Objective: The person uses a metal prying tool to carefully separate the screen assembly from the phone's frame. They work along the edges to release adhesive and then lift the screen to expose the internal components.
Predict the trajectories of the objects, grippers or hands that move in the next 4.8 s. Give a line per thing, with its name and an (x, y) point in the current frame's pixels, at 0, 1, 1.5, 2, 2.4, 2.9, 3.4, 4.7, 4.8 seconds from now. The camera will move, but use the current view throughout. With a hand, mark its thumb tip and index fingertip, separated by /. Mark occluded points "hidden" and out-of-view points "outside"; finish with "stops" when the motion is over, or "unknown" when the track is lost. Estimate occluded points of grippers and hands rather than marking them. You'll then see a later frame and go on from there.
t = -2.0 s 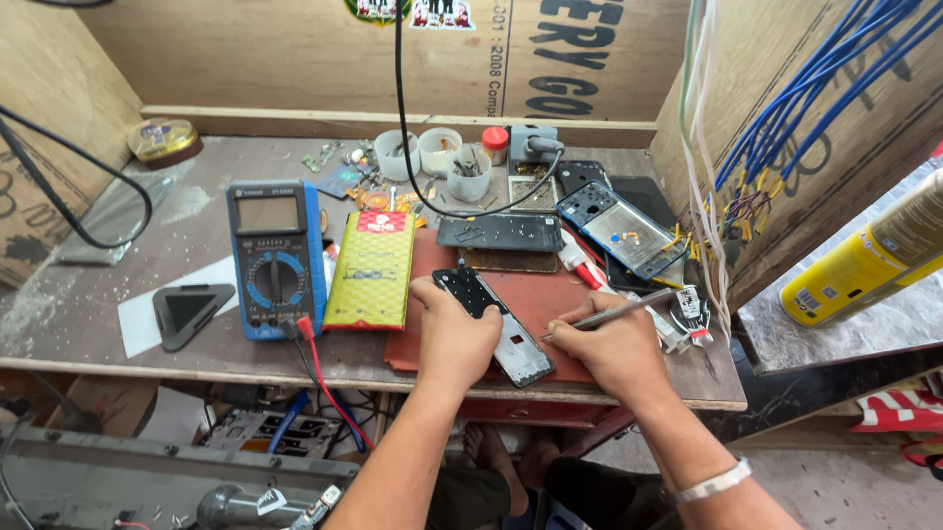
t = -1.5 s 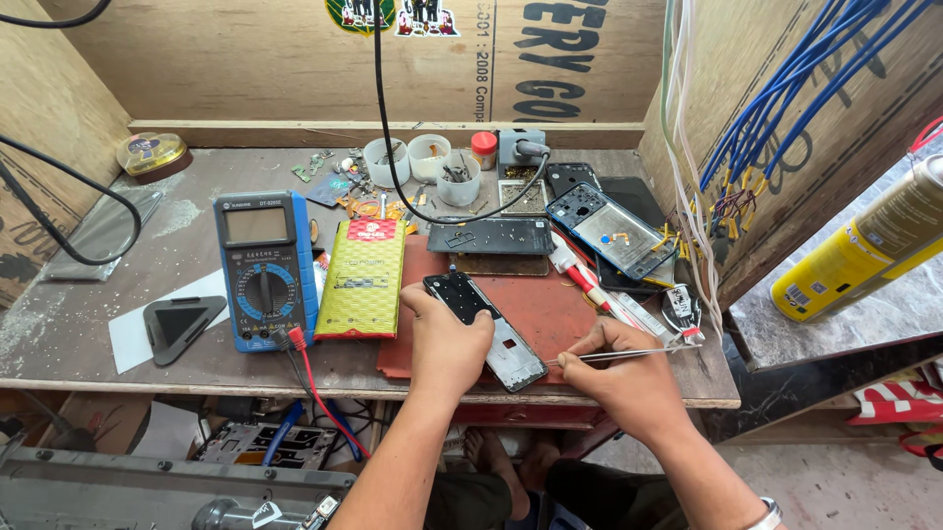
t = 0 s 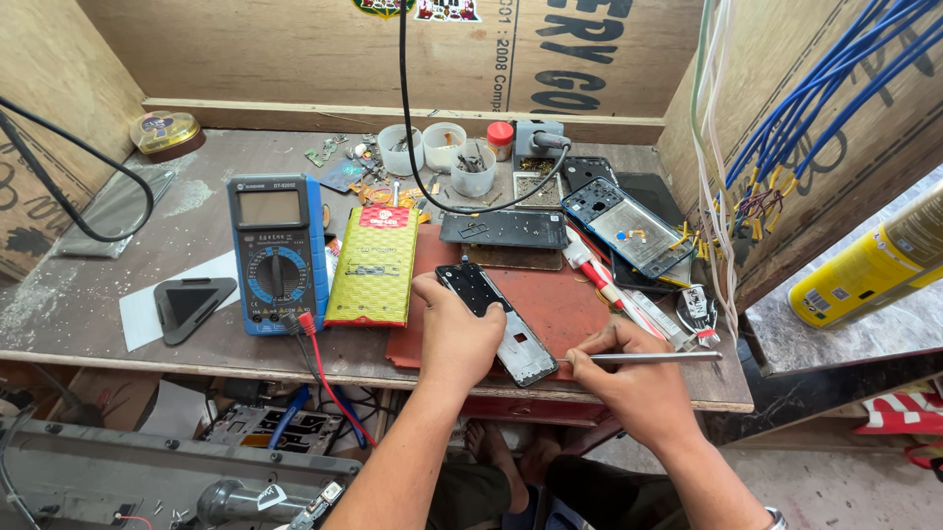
metal tweezers: (641, 358) (605, 345) (630, 360) (616, 342) (619, 347) (623, 336) (640, 378) (576, 300) (579, 303)
right hand: (574, 356)/(586, 360) (546, 337)/(552, 336) (562, 347)/(568, 345) (554, 345)/(561, 343) (550, 345)/(559, 344) (556, 325)/(561, 322) (571, 371)/(574, 362) (525, 305)/(541, 309) (526, 305)/(541, 308)

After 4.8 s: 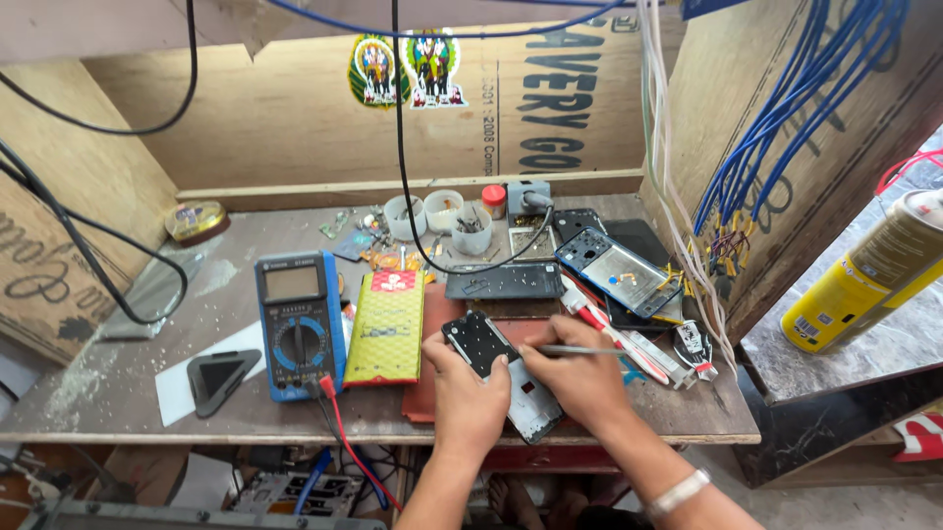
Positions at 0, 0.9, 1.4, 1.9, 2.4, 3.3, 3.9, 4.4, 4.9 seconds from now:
black and silver phone frame: (504, 375) (514, 377) (515, 377) (514, 377) (516, 378) (524, 392) (522, 403) (510, 407) (511, 418)
metal tweezers: (575, 349) (593, 358) (600, 365) (588, 345) (572, 320) (638, 462) (631, 485) (644, 406) (646, 416)
left hand: (500, 357)/(452, 331) (511, 356)/(466, 333) (514, 356)/(469, 332) (513, 358)/(469, 333) (517, 362)/(474, 330) (513, 377)/(471, 368) (527, 451)/(535, 417) (519, 453)/(524, 423) (523, 463)/(529, 432)
right hand: (526, 354)/(541, 356) (542, 354)/(553, 355) (544, 356)/(562, 357) (532, 341)/(541, 340) (524, 320)/(530, 320) (586, 444)/(583, 414) (575, 470)/(584, 447) (593, 398)/(587, 379) (587, 414)/(581, 399)

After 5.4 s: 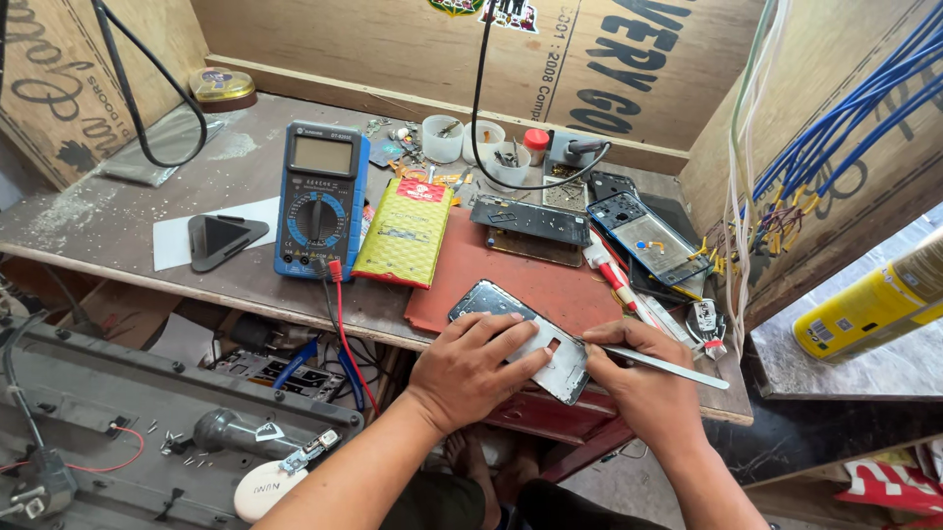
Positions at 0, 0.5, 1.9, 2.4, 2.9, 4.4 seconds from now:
right hand: (588, 351)/(590, 339) (603, 337)/(604, 326) (581, 345)/(586, 337) (573, 337)/(576, 326) (585, 340)/(587, 332) (580, 339)/(588, 336)

